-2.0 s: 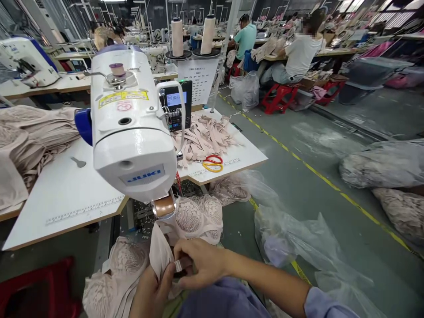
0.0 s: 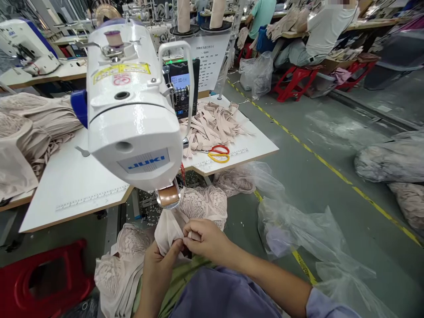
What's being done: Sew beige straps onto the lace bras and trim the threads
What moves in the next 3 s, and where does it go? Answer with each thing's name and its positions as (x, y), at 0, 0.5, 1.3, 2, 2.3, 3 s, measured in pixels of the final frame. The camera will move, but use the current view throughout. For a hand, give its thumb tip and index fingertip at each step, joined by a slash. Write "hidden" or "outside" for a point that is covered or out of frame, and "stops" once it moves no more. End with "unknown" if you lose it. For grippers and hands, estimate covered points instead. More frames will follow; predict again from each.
beige lace bra with strap: (187, 214) (188, 212) (194, 211) (183, 215) (165, 224) (177, 209)
left hand: (181, 240)/(182, 241) (183, 240)/(184, 238) (186, 236)/(183, 244) (143, 253)/(149, 230) (119, 263)/(116, 217) (166, 217)/(170, 197)
right hand: (186, 240)/(186, 241) (194, 240)/(193, 234) (190, 240)/(188, 237) (188, 230)/(183, 226) (176, 216)/(171, 220) (173, 195)/(168, 189)

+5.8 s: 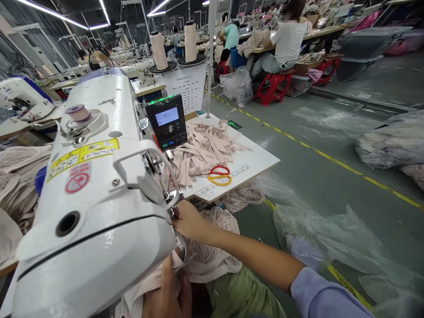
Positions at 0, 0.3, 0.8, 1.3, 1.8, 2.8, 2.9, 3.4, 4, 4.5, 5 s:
beige lace bra with strap: (197, 258) (195, 257) (189, 265) (217, 263) (204, 260) (212, 268) (206, 270) (199, 273) (196, 272) (195, 274) (194, 278)
red and yellow handled scissors: (215, 175) (215, 175) (215, 175) (215, 175) (215, 175) (215, 176) (215, 181) (226, 297) (228, 298) (209, 303) (223, 299)
left hand: (178, 270)/(170, 243) (181, 269)/(171, 241) (193, 283)/(173, 273) unknown
right hand: (165, 217)/(160, 210) (169, 216)/(163, 206) (188, 256)/(189, 241) (213, 306)/(225, 316) (204, 296)/(194, 283) (220, 178)/(217, 174) (221, 184)/(220, 181) outside/(221, 302) outside/(221, 303) outside/(201, 303) outside/(210, 302)

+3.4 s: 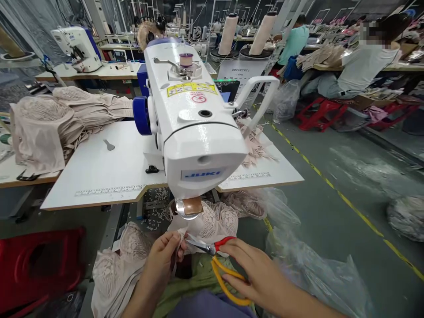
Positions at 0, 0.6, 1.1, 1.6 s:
red and yellow handled scissors: (217, 256) (218, 258) (202, 255) (213, 257)
left hand: (183, 232)/(186, 241) (175, 235)/(180, 247) (177, 236)/(177, 249) (178, 237)/(178, 255)
right hand: (228, 274)/(217, 253) (230, 278)/(216, 254) (209, 269)/(199, 249) (217, 268)/(206, 251)

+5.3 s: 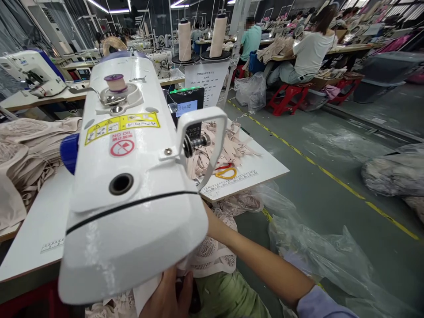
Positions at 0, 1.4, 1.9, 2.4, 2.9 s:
beige lace bra with strap: (202, 256) (197, 253) (219, 245) (229, 262) (218, 269)
left hand: (185, 274)/(179, 246) (184, 270)/(162, 240) unknown

